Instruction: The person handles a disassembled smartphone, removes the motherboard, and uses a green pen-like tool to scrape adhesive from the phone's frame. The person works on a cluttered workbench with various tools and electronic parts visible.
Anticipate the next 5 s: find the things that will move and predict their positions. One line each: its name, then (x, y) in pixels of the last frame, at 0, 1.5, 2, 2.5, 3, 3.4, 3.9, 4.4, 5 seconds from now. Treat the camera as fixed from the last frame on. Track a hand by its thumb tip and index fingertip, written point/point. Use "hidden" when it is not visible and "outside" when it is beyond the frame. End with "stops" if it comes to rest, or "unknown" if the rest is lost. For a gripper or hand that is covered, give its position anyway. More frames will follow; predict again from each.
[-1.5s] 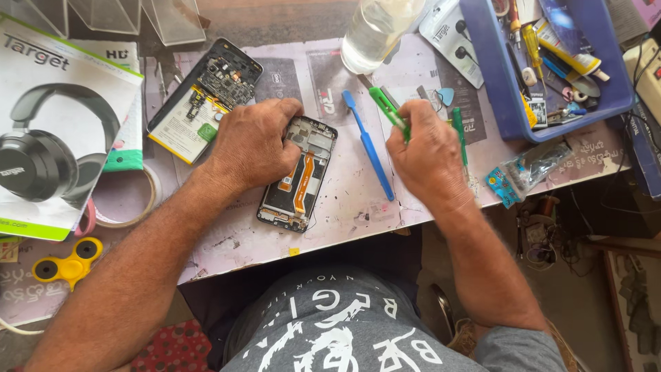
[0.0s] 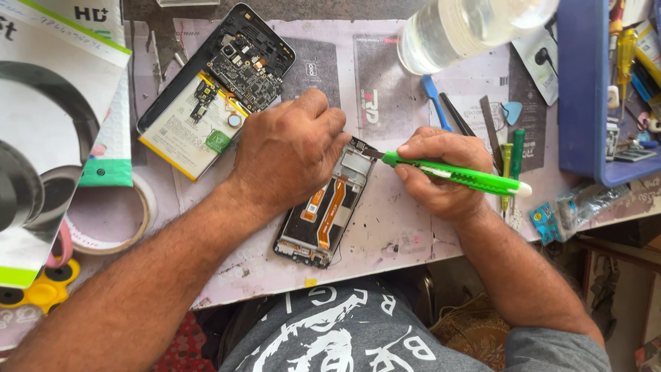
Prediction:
green utility knife: (450, 173) (441, 168) (444, 169) (444, 168) (441, 167) (441, 171) (445, 171) (445, 174) (439, 179)
right hand: (401, 163)/(404, 149) (389, 162)/(394, 146) (390, 162)/(396, 146) (388, 160)/(395, 145) (388, 160)/(395, 146) (389, 163)/(395, 149) (389, 164)/(395, 149) (392, 164)/(390, 151) (388, 165)/(387, 155)

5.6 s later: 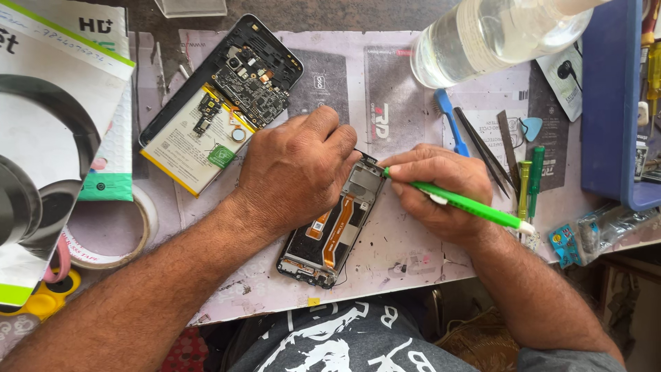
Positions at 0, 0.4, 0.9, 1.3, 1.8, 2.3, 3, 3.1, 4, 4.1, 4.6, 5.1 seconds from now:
green utility knife: (453, 198) (455, 198) (459, 193) (459, 192) (459, 194) (445, 171) (464, 179) (465, 180) (463, 189) stops
right hand: (400, 180)/(400, 173) (401, 180)/(400, 173) (401, 177)/(402, 171) (401, 174)/(404, 167) (400, 177)/(403, 169) (396, 167)/(393, 154) (403, 177)/(409, 169) (402, 175)/(406, 169) (397, 172)/(406, 164) (395, 178)/(404, 171) (396, 177)/(403, 171) (397, 173)/(406, 167)

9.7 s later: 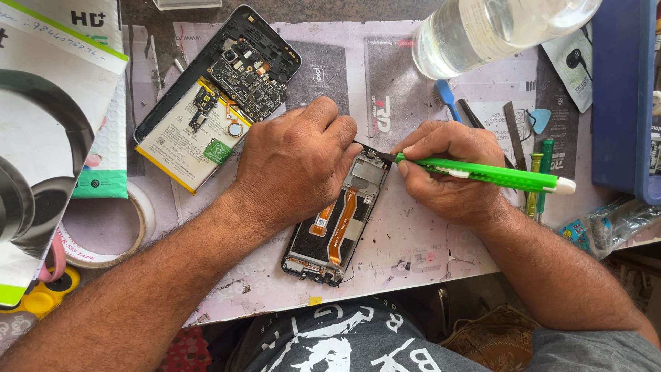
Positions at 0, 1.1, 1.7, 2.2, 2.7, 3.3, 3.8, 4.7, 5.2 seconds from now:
right hand: (402, 159)/(415, 150) (398, 161)/(412, 149) (397, 160)/(412, 150) (395, 164)/(406, 154) stops

